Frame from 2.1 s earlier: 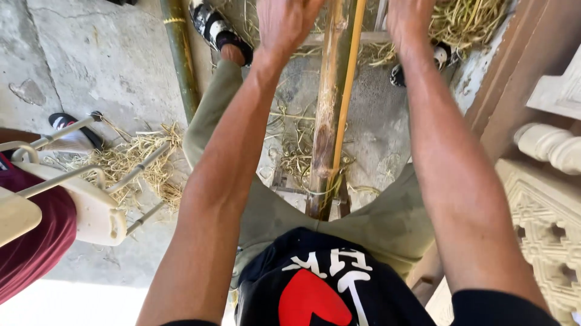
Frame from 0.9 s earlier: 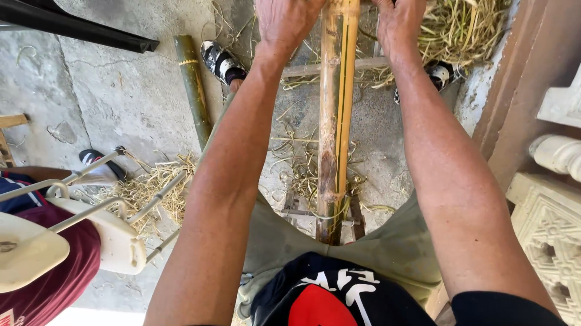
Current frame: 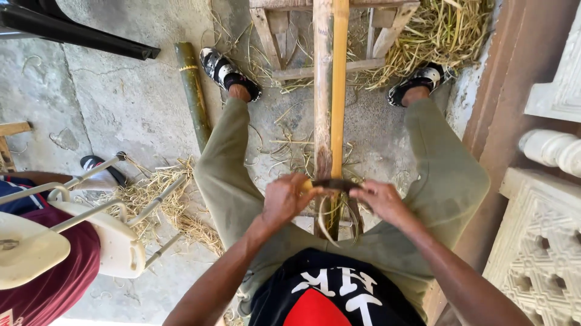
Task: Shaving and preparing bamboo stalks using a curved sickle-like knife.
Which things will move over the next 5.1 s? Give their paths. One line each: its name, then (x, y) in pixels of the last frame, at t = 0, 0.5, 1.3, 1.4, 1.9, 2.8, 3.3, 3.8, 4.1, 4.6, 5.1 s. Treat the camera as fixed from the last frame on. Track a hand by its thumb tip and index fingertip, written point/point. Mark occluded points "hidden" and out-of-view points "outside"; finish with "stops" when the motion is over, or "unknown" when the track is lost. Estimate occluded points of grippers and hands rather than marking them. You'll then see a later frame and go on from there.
curved sickle knife: (333, 185) (337, 178) (342, 168) (338, 193) (335, 37) (332, 100) (329, 92) outside (328, 60) (330, 120) outside

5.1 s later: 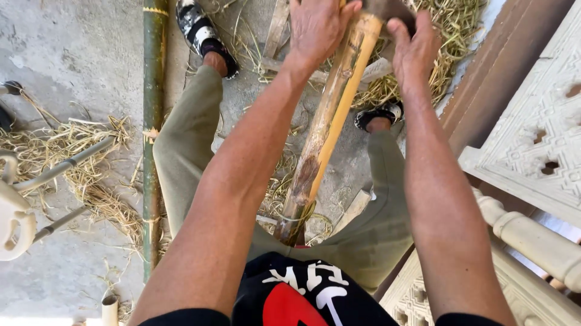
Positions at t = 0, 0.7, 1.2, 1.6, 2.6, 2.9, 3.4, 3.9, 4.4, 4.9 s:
curved sickle knife: (379, 6) (322, 156) outside (348, 86) (358, 29) (333, 124) (350, 72) (354, 53) (310, 171) (374, 2)
left hand: (358, 2)/outside (307, 160)/(295, 151) unknown
right hand: (389, 17)/(404, 26) (339, 168)/(345, 171) (391, 0)/outside (365, 94)/(375, 104) (374, 46)/(390, 52) (353, 139)/(362, 149) (365, 86)/(380, 97) (370, 66)/(383, 73) (325, 189)/(335, 194) (390, 15)/(406, 19)

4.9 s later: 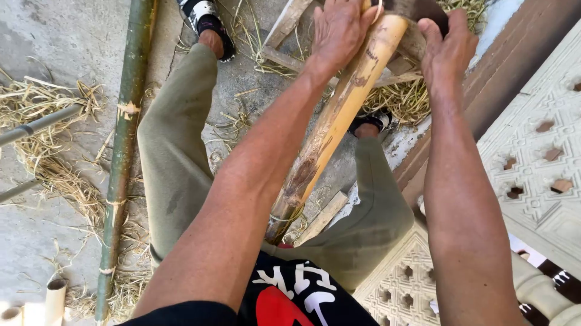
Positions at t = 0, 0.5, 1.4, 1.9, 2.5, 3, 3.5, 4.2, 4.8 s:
curved sickle knife: (408, 6) (338, 130) (394, 50) (338, 170) (351, 156) (340, 175) (336, 180) (330, 186) (319, 197)
left hand: (377, 12)/(364, 1) (321, 131)/(311, 129) (375, 48)/(363, 35) (324, 176)/(311, 163) (339, 159)/(328, 150) (325, 183)/(315, 173) (318, 186)/(308, 177) (309, 190)/(302, 182) (303, 195)/(296, 186)
right hand: (421, 22)/(434, 28) (358, 144)/(368, 156) (405, 61)/(415, 71) (348, 180)/(356, 187) (357, 163)/(361, 166) (342, 180)/(351, 186) (340, 191)/(346, 198) (337, 198)/(346, 205) (333, 208)/(341, 213)

